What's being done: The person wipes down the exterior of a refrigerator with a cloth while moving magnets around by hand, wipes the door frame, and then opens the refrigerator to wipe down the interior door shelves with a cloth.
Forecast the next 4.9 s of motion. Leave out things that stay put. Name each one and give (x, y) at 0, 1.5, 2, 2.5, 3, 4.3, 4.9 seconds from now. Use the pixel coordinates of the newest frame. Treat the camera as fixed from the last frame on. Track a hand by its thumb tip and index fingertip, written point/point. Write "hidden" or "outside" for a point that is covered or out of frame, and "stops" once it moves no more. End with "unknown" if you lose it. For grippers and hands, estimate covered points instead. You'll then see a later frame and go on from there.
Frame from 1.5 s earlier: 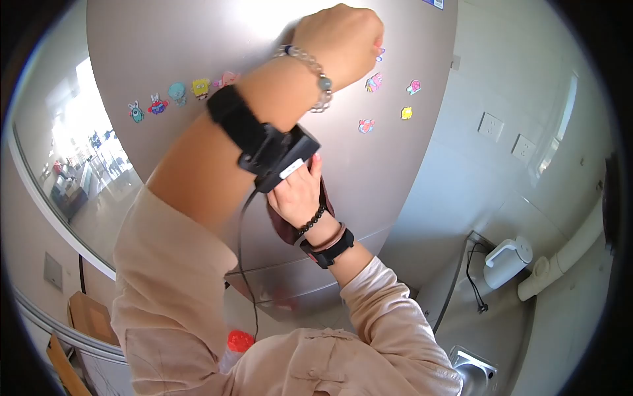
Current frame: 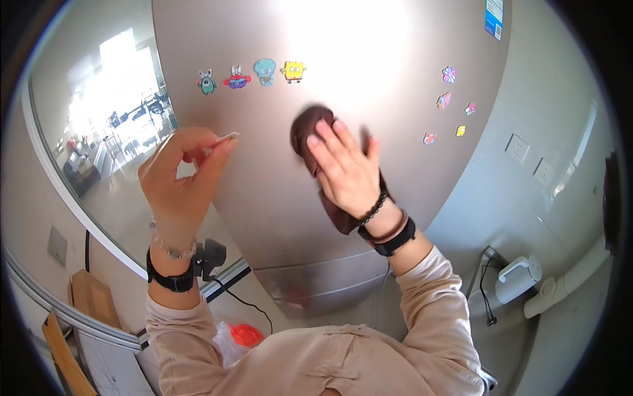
dark brown cloth: (321, 153) (238, 151) (243, 115) (239, 129) (251, 96) (301, 118) (296, 128)
pink Patrick starfish magnet: (226, 138) (429, 119) stops
green Plankton magnet: (207, 83) (207, 83) (207, 83) (207, 83) (202, 21) (209, 13) (209, 13)
light blue Squidward magnet: (264, 70) (264, 70) (263, 71) (262, 72) hidden outside outside
left hand: (226, 143)/(215, 145) (310, 247)/(314, 240) (234, 217)/(231, 212) (235, 223)/(232, 221) (238, 221)/(234, 220) (235, 215)/(233, 212) (273, 152)/(254, 107)
right hand: (325, 153)/(312, 124) (258, 168)/(227, 146) (246, 94)/(201, 87) (246, 122)/(206, 111) (252, 62)/(211, 37) (317, 121)/(300, 91) (291, 144)/(291, 109)

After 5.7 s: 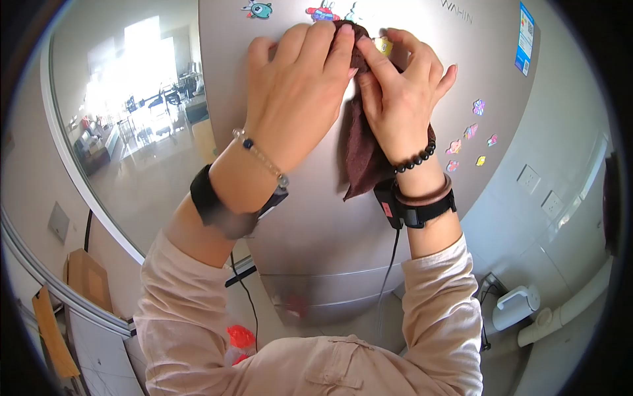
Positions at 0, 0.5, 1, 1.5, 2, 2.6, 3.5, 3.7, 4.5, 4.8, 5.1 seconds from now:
dark brown cloth: (366, 124) (289, 158) (378, 135) (286, 136) (328, 218) outside (207, 164) (209, 168) (243, 172) (241, 177) (237, 179)
green Plankton magnet: (259, 10) (259, 10) (259, 10) (259, 10) (259, 10) (259, 10) (259, 10) (259, 10) (249, 30) (532, 85) (498, 124)
left hand: (340, 75)/(347, 39) (259, 130)/(267, 97) (338, 118)/(342, 81) (241, 121)/(245, 83) (306, 232)/(312, 205) (256, 216)/(239, 190) (246, 226)/(208, 194) (262, 223)/(229, 189) (278, 197)/(253, 172) (273, 197)/(242, 173) (267, 199)/(234, 177)
right hand: (368, 76)/(358, 50) (317, 215)/(319, 187) (399, 259)/(405, 243) (392, 262)/(391, 249) (336, 233)/(341, 211) unknown

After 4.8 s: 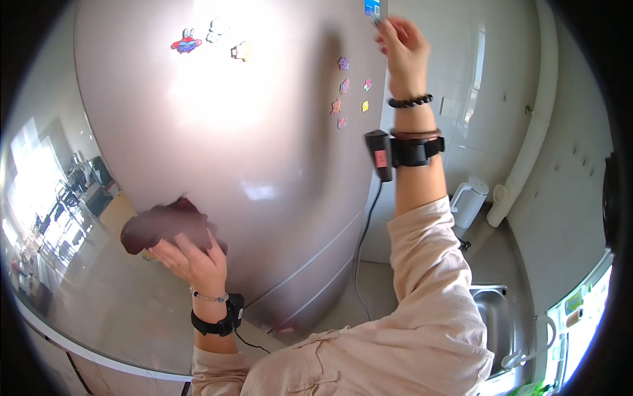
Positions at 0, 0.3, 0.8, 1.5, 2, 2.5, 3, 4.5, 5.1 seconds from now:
dark brown cloth: (168, 226) (166, 231) (165, 233) (168, 235) (162, 236) (168, 233) (170, 231) (168, 224) (291, 20)
green Plankton magnet: (377, 22) (362, 68) stops
red Mr. Krabs magnet: (186, 43) (186, 43) (186, 43) (186, 43) (186, 43) (186, 43) (186, 43) (260, 12) (372, 42)
light blue Squidward magnet: (217, 29) (217, 29) (217, 29) (217, 29) (217, 29) (251, 53) (374, 96) (394, 90) (394, 90)
yellow SpongeBob magnet: (241, 51) (241, 51) (236, 52) (377, 67) (380, 66) stops
left hand: (203, 230)/(168, 222) (199, 234)/(163, 229) (201, 237)/(166, 229) (195, 236)/(164, 231) (200, 239)/(172, 234) (198, 232)/(150, 234) (197, 231)/(146, 238) (193, 232)/(165, 221) (274, 66)/(300, 30)
right hand: (375, 22)/(372, 21) (367, 64)/(366, 65) (242, 59)/(245, 42) (380, 65)/(377, 61) (294, 34)/(294, 21) (259, 58)/(262, 47) (378, 94)/(378, 92) (256, 19)/(259, 9) (360, 41)/(362, 36)

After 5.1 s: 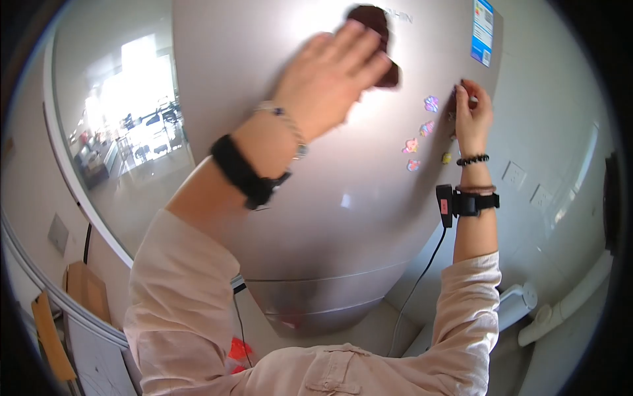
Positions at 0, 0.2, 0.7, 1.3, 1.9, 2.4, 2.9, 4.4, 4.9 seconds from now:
dark brown cloth: (372, 45) (336, 39) (292, 102) (188, 69) (198, 171) (212, 217) (199, 243) (244, 242) (249, 261)
left hand: (349, 87)/(378, 56) (300, 66)/(325, 42) (288, 141)/(298, 106) (207, 201)/(196, 182) (209, 233)/(209, 221) (208, 211)/(214, 201) (195, 219)/(204, 215) (251, 254)/(252, 238) (232, 276)/(246, 251)
right hand: (460, 87)/(464, 82) (471, 95)/(475, 89) (304, 172)/(301, 137) (185, 55)/(178, 30) (209, 148)/(206, 146) (208, 229)/(213, 214) (199, 245)/(216, 224) (247, 197)/(269, 163) (237, 274)/(239, 268)

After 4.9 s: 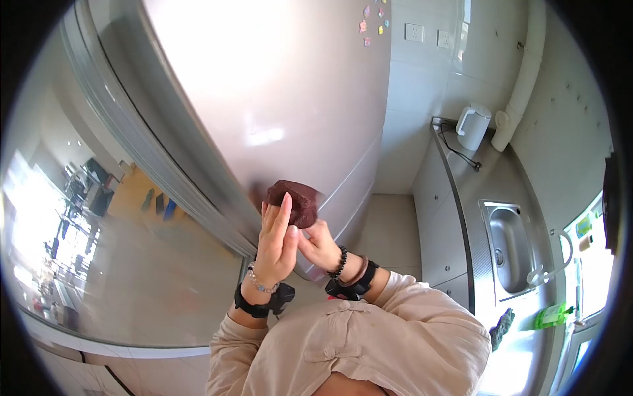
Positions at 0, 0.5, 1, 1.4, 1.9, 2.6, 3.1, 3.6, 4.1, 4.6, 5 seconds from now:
dark brown cloth: (295, 203) (311, 194) (289, 87) (271, 135) (341, 126) (386, 86) (386, 115) (297, 125) (263, 188) (243, 157) (292, 226)
left hand: (296, 229)/(287, 194) (255, 207)/(232, 193) (246, 201)/(231, 185) (244, 206)/(225, 190) (238, 210)/(222, 194) (219, 233)/(210, 217) (214, 239)/(206, 222) (251, 220)/(228, 194) (226, 223)/(212, 210) (219, 238)/(205, 228) (217, 246)/(204, 237)
right hand: (292, 228)/(288, 222) (353, 181)/(317, 179) (264, 142)/(264, 105) (242, 192)/(235, 164) (313, 141)/(322, 134) (381, 83)/(374, 77) (382, 116)/(384, 112) (292, 170)/(281, 142) (239, 223)/(251, 199) (234, 190)/(248, 187) (282, 249)/(286, 239)

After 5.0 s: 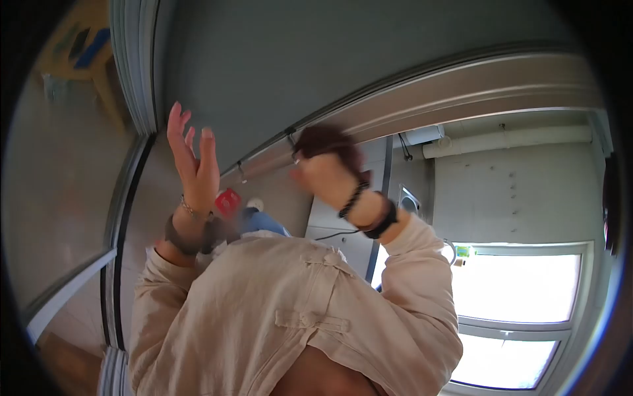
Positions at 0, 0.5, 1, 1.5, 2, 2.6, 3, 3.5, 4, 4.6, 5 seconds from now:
dark brown cloth: (328, 146) (316, 146) (326, 145) (232, 147) (283, 150) (296, 147) (293, 148) (301, 142) (320, 138) (334, 127) (342, 132)
left hand: (205, 130)/(181, 105) (199, 135)/(174, 115) (272, 155)/(277, 135) (266, 162)/(271, 148) (283, 152)/(283, 140) (289, 148)/(287, 138) (290, 147)/(288, 138) (297, 142)/(297, 131) (325, 137)/(317, 128) (336, 128)/(325, 117) (338, 129)/(329, 114)
right hand: (297, 165)/(307, 156) (294, 160)/(298, 155) (303, 152)/(294, 144) (352, 152)/(381, 135) (355, 147)/(388, 123) (355, 151)/(383, 115) (366, 152)/(396, 126) (349, 135)/(400, 134) (342, 162)/(388, 140) (359, 169)/(410, 142) (360, 173)/(412, 144)

